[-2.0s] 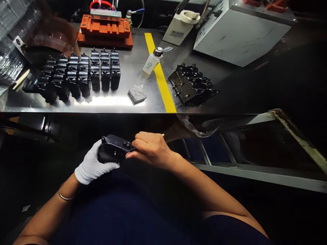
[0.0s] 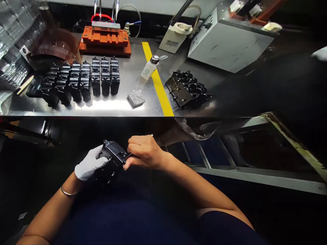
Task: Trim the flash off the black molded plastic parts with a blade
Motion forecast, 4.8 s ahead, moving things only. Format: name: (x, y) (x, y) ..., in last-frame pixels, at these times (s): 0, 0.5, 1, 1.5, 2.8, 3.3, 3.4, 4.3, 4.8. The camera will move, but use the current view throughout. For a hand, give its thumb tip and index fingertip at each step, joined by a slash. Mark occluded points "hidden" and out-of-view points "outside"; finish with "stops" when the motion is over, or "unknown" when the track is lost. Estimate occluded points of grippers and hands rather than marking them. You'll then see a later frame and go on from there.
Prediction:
black molded plastic part: (111, 163) (113, 150) (97, 139) (102, 144) (98, 144) (103, 146) (104, 146) (107, 136) (104, 143)
slim trimming blade: (128, 156) (127, 147) (127, 141) (117, 138) (122, 161) (127, 159) (129, 154) (138, 140) (132, 142)
left hand: (109, 158)/(113, 149) (107, 151)/(105, 138) (97, 138)/(99, 133) (101, 141)/(105, 136) (103, 157)/(103, 140) (107, 149)/(108, 138) (109, 149)/(110, 139) (105, 145)/(107, 136) (102, 144)/(105, 134)
right hand: (123, 170)/(135, 157) (118, 154)/(125, 152) (123, 134)/(116, 136) (118, 140)/(117, 140) (122, 175)/(123, 167) (120, 167)/(132, 163) (122, 165)/(130, 159) (128, 139)/(128, 132) (123, 137)/(122, 141)

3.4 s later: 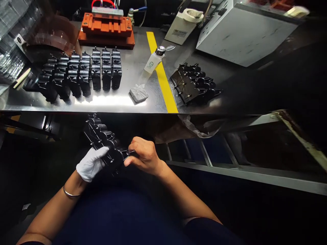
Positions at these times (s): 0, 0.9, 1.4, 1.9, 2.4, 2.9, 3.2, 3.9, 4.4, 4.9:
black molded plastic part: (105, 143) (108, 133) (105, 140) (99, 146) (100, 143) (105, 147) (105, 148) (96, 138) (100, 139) (100, 142)
slim trimming blade: (130, 152) (140, 138) (134, 139) (121, 154) (124, 145) (121, 139) (120, 139) (118, 128) (117, 136) (119, 140)
left hand: (109, 146)/(111, 136) (105, 142)/(107, 133) (102, 141)/(106, 131) (103, 153)/(108, 143) (106, 147)/(108, 137) (102, 143)/(105, 140) (101, 143)/(105, 140) (93, 139)/(92, 133) (99, 140)/(102, 130) (98, 143)/(102, 131)
right hand: (123, 164)/(131, 157) (130, 137)/(129, 129) (125, 134)/(123, 138) (117, 170)/(125, 157) (117, 153)/(125, 148) (120, 139)/(126, 141) (120, 138)/(127, 141) (122, 129)/(114, 133) (118, 135)/(112, 136) (121, 143)/(115, 142)

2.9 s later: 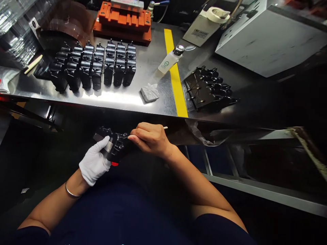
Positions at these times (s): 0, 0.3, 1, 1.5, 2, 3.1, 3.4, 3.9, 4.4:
black molded plastic part: (111, 143) (111, 143) (103, 133) (107, 134) (107, 137) (106, 137) (105, 137) (99, 136) (83, 134)
slim trimming blade: (130, 137) (129, 137) (128, 125) (126, 133) (128, 138) (129, 139) (128, 137) (116, 131) (116, 140)
left hand: (109, 138)/(112, 136) (108, 139)/(112, 136) (100, 134)/(100, 127) (106, 135)/(110, 126) (105, 138)/(110, 127) (105, 138)/(110, 128) (106, 140)/(110, 129) (100, 140)/(101, 134) (100, 138)/(95, 131)
right hand: (130, 136)/(134, 139) (129, 135)/(135, 140) (132, 127)/(122, 130) (127, 132)/(120, 133) (130, 141)/(123, 139) (131, 140)/(123, 139) (128, 138)/(122, 137) (120, 128)/(115, 131) (118, 142)/(112, 146)

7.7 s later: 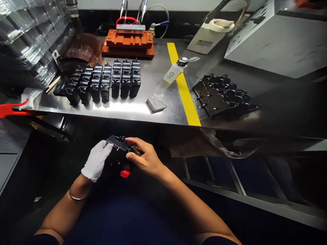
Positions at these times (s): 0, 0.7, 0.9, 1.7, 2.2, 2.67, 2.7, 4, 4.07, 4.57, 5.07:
black molded plastic part: (115, 155) (117, 169) (117, 172) (118, 171) (118, 169) (120, 174) (120, 175) (119, 174) (118, 174) (117, 164) (116, 165)
slim trimming blade: (134, 149) (127, 159) (126, 163) (130, 155) (126, 156) (128, 166) (128, 167) (132, 169) (133, 169) (132, 158) (130, 149)
left hand: (112, 144)/(114, 146) (117, 153)/(113, 159) (118, 155)/(114, 162) (117, 154)/(113, 162) (115, 154)/(114, 159) (120, 156)/(115, 163) (121, 157)/(115, 164) (122, 157)/(116, 162) (122, 156)/(117, 162) (119, 145)/(115, 154) unknown
right hand: (127, 151)/(125, 141) (132, 160)/(123, 153) (131, 165)/(120, 155) (133, 154)/(129, 159) (128, 156)/(126, 162) (132, 165)/(131, 172) (132, 167)/(132, 174) (128, 185)/(140, 176) (127, 183)/(141, 176) (128, 165)/(135, 162) (136, 151)/(134, 156)

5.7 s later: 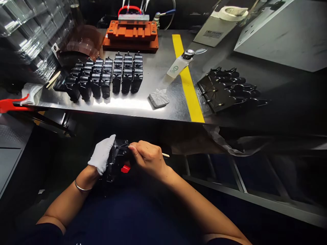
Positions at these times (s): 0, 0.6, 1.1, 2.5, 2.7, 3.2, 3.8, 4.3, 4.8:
black molded plastic part: (115, 162) (117, 155) (120, 155) (149, 72) stops
black molded plastic part: (216, 95) (216, 95) (216, 95) (216, 95) (218, 94) (134, 128) (130, 133) (127, 133) (126, 129)
slim trimming blade: (128, 146) (129, 152) (132, 154) (217, 57) (239, 92) (200, 120) (168, 123) (164, 122) (164, 124)
folded gray wiping cloth: (159, 99) (159, 99) (159, 99) (159, 99) (159, 99) (156, 100) (134, 114) (129, 117) (126, 121)
left hand: (115, 135)/(115, 146) (116, 137)/(112, 148) (116, 137)/(113, 146) (98, 132)/(96, 133) (111, 132)/(109, 130) (133, 117)/(144, 120) (124, 119)/(136, 123) (116, 118)/(133, 125) (116, 118)/(133, 122)
right hand: (131, 147)/(130, 151) (132, 154)/(134, 163) (127, 174)/(137, 166) (206, 64)/(210, 66) (234, 92)/(239, 95) (153, 112)/(160, 101) (139, 115)/(137, 104) (135, 116)/(131, 105) (131, 130)/(127, 119)

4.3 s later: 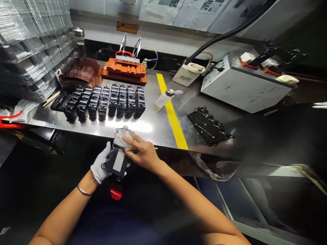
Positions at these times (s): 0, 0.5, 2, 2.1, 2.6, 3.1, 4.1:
slim trimming blade: (155, 148) (155, 150) (134, 134) (134, 135) (132, 146) stops
folded gray wiping cloth: (122, 139) (119, 143) (145, 123) stops
left hand: (110, 140)/(127, 148) (111, 141)/(127, 146) (120, 153)/(114, 141) stops
right hand: (129, 139)/(125, 129) (124, 154)/(121, 142) (134, 133)/(135, 137) (135, 134)/(136, 139) (134, 145)/(136, 149) (134, 145)/(136, 148) (135, 147)/(135, 151)

